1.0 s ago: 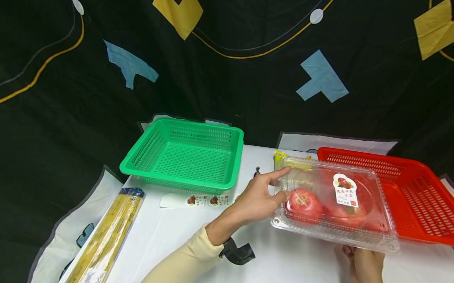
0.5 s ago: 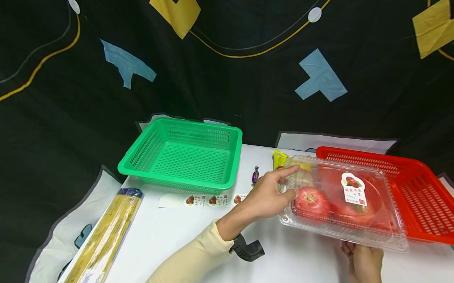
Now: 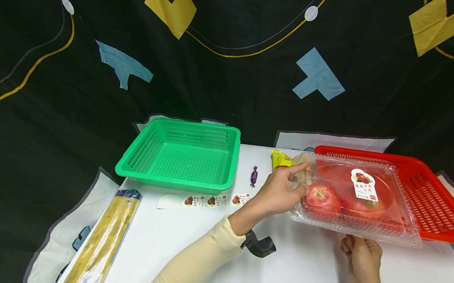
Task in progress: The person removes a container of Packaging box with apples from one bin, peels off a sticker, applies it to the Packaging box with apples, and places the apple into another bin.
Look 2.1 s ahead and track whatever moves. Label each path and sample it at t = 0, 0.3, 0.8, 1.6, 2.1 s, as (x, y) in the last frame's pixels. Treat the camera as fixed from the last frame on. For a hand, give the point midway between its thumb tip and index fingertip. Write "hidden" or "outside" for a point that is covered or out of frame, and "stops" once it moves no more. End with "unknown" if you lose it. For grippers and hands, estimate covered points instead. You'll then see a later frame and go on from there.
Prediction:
clear plastic box of apples: (353, 197) (360, 195) (372, 193) (386, 189) (391, 188)
left hand: (301, 174) (308, 173) (320, 170) (337, 168) (345, 168)

